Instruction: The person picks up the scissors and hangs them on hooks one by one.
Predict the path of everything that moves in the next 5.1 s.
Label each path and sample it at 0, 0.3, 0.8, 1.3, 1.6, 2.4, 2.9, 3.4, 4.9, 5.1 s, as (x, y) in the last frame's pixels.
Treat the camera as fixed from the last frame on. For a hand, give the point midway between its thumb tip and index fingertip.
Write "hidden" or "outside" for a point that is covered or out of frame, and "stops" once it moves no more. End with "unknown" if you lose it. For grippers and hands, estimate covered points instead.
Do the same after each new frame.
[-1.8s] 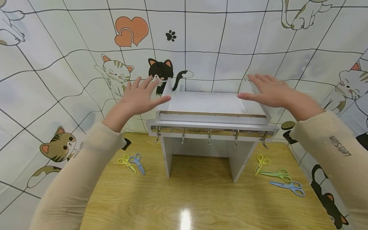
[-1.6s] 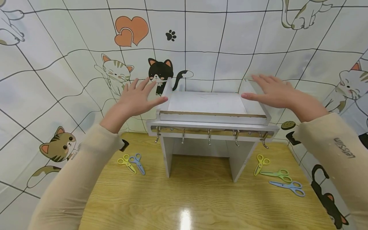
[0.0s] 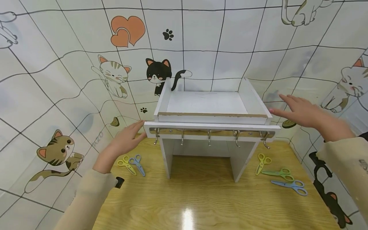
left hand: (149, 127) (156, 138) (165, 148) (166, 146) stops
right hand: (279, 101) (280, 107) (281, 118) (274, 134) (270, 143) (262, 158) (260, 163) (262, 172) (266, 168) (269, 166)

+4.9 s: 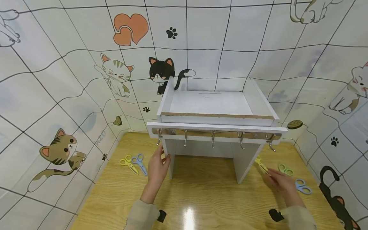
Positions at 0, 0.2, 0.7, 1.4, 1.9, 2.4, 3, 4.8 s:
yellow scissors: (262, 165) (265, 161) (286, 149) (306, 138) (295, 153) (276, 159) (270, 161) (263, 154)
right hand: (270, 170) (274, 168) (293, 158) (307, 156) (299, 166) (289, 171) (283, 172) (282, 183)

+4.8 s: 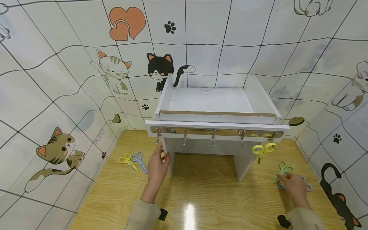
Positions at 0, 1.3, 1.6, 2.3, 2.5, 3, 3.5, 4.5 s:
green scissors: (283, 171) hidden hidden (305, 148) (311, 146) (293, 152) (264, 158) (243, 158)

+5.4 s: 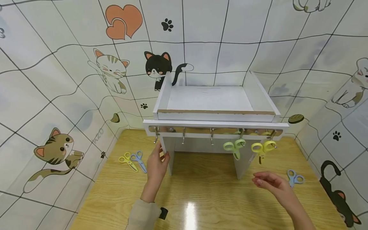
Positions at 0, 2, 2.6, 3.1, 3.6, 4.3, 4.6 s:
blue scissors: (293, 181) (291, 182) (285, 177) (280, 174) (298, 157) (295, 152) (264, 159)
right hand: (259, 178) (290, 195) unknown

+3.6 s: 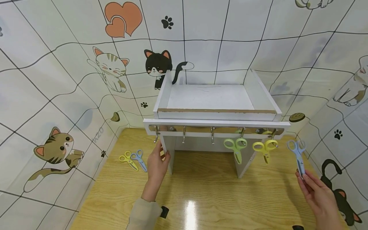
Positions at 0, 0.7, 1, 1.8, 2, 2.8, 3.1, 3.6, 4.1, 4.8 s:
blue scissors: (299, 156) (297, 152) (266, 159) (217, 154) (216, 154) (209, 148) stops
right hand: (307, 173) (304, 168) (278, 172) (237, 165) (235, 165) (233, 172) (239, 173) (253, 167) (250, 162) (248, 162)

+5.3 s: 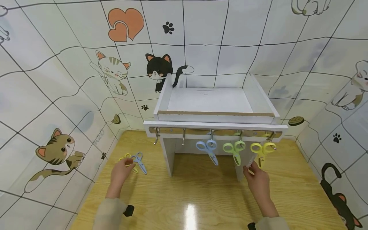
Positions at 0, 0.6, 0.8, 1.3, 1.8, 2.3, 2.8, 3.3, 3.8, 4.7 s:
yellow scissors: (127, 160) (128, 162) (127, 161) (129, 162) (131, 161) (128, 144) (127, 135) (145, 144) (171, 155) (180, 153)
left hand: (136, 163) (134, 170) (133, 169) (132, 171) (136, 166) (135, 151) (138, 145) (154, 157) (176, 169) (185, 173)

